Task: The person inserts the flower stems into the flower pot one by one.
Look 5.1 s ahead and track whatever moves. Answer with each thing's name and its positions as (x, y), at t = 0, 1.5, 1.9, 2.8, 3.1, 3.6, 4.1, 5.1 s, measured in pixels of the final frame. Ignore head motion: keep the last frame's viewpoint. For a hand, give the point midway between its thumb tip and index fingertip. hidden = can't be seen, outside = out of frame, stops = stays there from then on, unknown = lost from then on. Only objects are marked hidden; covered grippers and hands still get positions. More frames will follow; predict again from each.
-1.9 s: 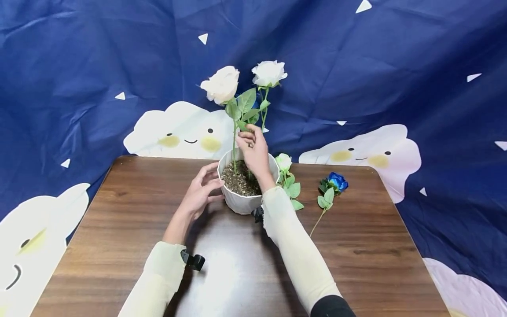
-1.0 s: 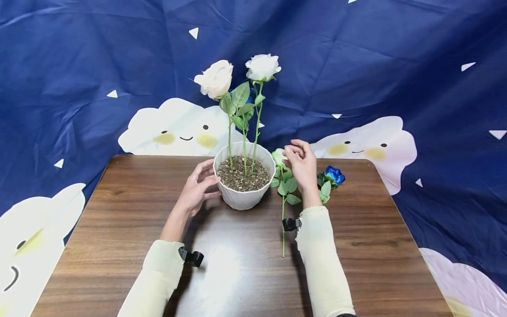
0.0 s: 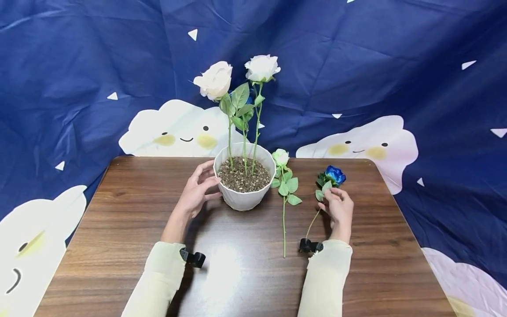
blue rose: (325, 193) (331, 186) (332, 177) (338, 149) (335, 142) (329, 131) (315, 128) (274, 127)
right hand: (333, 190) (325, 194) (324, 186) (326, 156) (322, 150) (314, 141) (300, 142) (272, 146)

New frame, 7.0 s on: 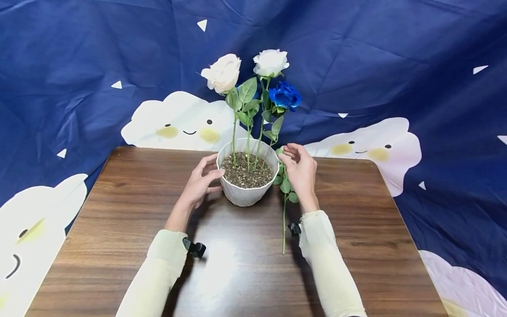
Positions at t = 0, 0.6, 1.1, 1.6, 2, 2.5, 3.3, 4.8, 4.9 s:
pale green-white rose: (285, 190) (285, 190) (285, 190) (285, 189) (287, 188) (297, 180) (314, 168) (321, 146) (321, 145)
right hand: (289, 150) (301, 177) (294, 194) (287, 202) (290, 203) (294, 196) (307, 177) (312, 154) (312, 152)

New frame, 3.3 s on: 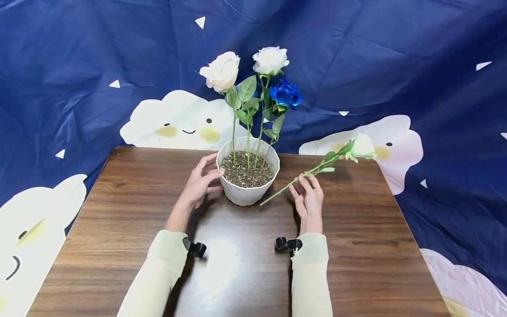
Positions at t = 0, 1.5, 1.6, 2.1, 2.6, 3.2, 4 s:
pale green-white rose: (316, 168) (325, 146) (325, 144) (310, 134) (285, 131) (253, 127) (249, 127)
right hand: (308, 176) (313, 152) (312, 151) (294, 147) (278, 147) (259, 145) (254, 147)

